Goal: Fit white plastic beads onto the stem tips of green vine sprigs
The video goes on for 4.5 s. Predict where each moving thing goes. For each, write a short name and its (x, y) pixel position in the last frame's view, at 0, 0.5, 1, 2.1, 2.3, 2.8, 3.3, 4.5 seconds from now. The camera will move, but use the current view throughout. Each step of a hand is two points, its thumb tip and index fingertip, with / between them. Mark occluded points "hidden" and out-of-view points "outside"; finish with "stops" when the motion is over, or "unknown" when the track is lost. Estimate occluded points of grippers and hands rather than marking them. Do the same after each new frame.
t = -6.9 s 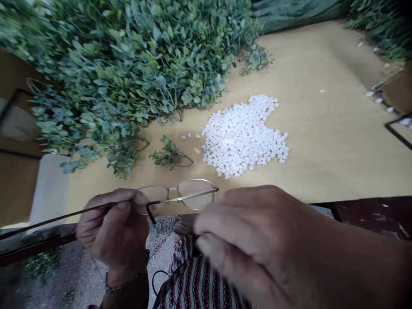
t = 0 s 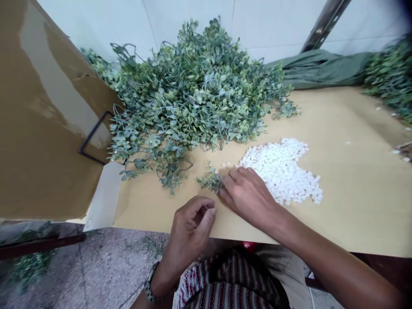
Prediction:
small green vine sprig: (210, 180) (244, 199) (280, 215) (291, 226) (294, 229) (297, 231) (296, 232) (300, 239)
white plastic bead: hidden hidden hidden (316, 220) (318, 223) (316, 225) (314, 228) (320, 230)
left hand: (214, 209)/(217, 210) (264, 199)/(255, 197) (300, 220)/(289, 216) (314, 229)/(310, 251) (317, 234)/(317, 252) (316, 233)/(307, 255) (312, 233)/(301, 252) (315, 239)/(308, 256)
right hand: (224, 185)/(225, 186) (246, 220)/(247, 221) (304, 233)/(294, 225) (319, 218)/(317, 225) (322, 222)/(320, 228) (318, 226)/(320, 230) (314, 232)/(318, 231) (318, 233)/(322, 231)

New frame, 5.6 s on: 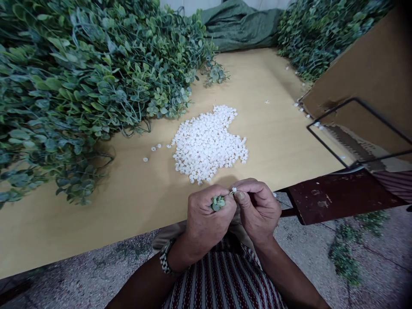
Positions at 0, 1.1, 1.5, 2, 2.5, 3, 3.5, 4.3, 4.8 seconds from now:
small green vine sprig: (219, 203) (221, 202) (222, 203) (223, 203) (229, 193) (234, 196) (231, 194) (233, 193) (245, 196)
white plastic bead: (234, 190) (235, 188) (235, 189) (236, 188) (242, 189) (245, 193) (249, 197) (250, 195) hidden
white plastic bead: hidden hidden hidden hidden hidden hidden hidden (251, 171) (258, 196)
left hand: (227, 196)/(231, 209) (227, 194)/(231, 207) (229, 194)/(233, 207) (233, 193)/(238, 203) (236, 197)/(237, 192) (241, 201)/(236, 202) (232, 189)/(229, 195) (234, 187)/(232, 195) (245, 193)/(251, 199)
right hand: (236, 191)/(237, 192) (238, 191)/(237, 192) (237, 191)/(237, 193) (239, 189)/(239, 194) (250, 191)/(248, 190) (245, 194)/(243, 201) (254, 175)/(248, 176) (249, 170)/(251, 173) (258, 194)/(258, 196)

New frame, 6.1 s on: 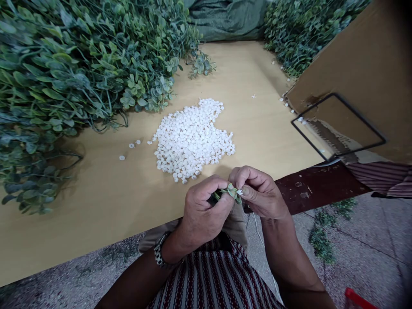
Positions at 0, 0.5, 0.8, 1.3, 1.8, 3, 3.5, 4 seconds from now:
left hand: (229, 191)/(235, 200) (230, 188)/(235, 197) (231, 188)/(234, 197) (233, 192)/(227, 204) (228, 191)/(232, 196) (227, 183)/(230, 192) stops
right hand: (240, 190)/(239, 192) (236, 188)/(236, 189) (234, 187)/(235, 188) (238, 187)/(238, 190) (240, 186)/(241, 196) (240, 175)/(240, 179) (238, 178)/(239, 181) (239, 179)/(239, 182)

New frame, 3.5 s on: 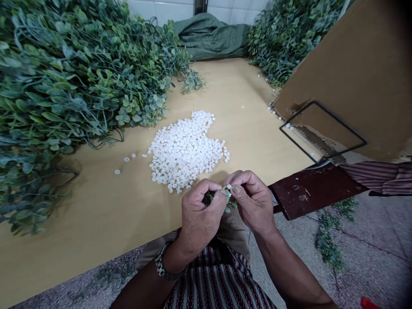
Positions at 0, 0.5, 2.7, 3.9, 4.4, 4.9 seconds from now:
large heap of green vine sprigs: (74, 90) (74, 90) (74, 90) hidden hidden outside
left hand: (220, 192)/(224, 199) (219, 192)/(224, 199) outside outside/(22, 189) outside (92, 212)/(93, 183)
right hand: (231, 186)/(232, 190) (231, 187)/(232, 190) (99, 224)/(97, 212) outside unknown

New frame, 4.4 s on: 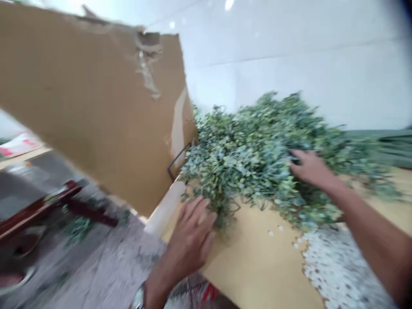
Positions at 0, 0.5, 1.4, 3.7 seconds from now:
large heap of green vine sprigs: (249, 152) (246, 157) (239, 158) (248, 151)
left hand: (209, 229)/(218, 216) (266, 250)/(285, 235) (263, 220)/(273, 211) (243, 200)/(248, 194)

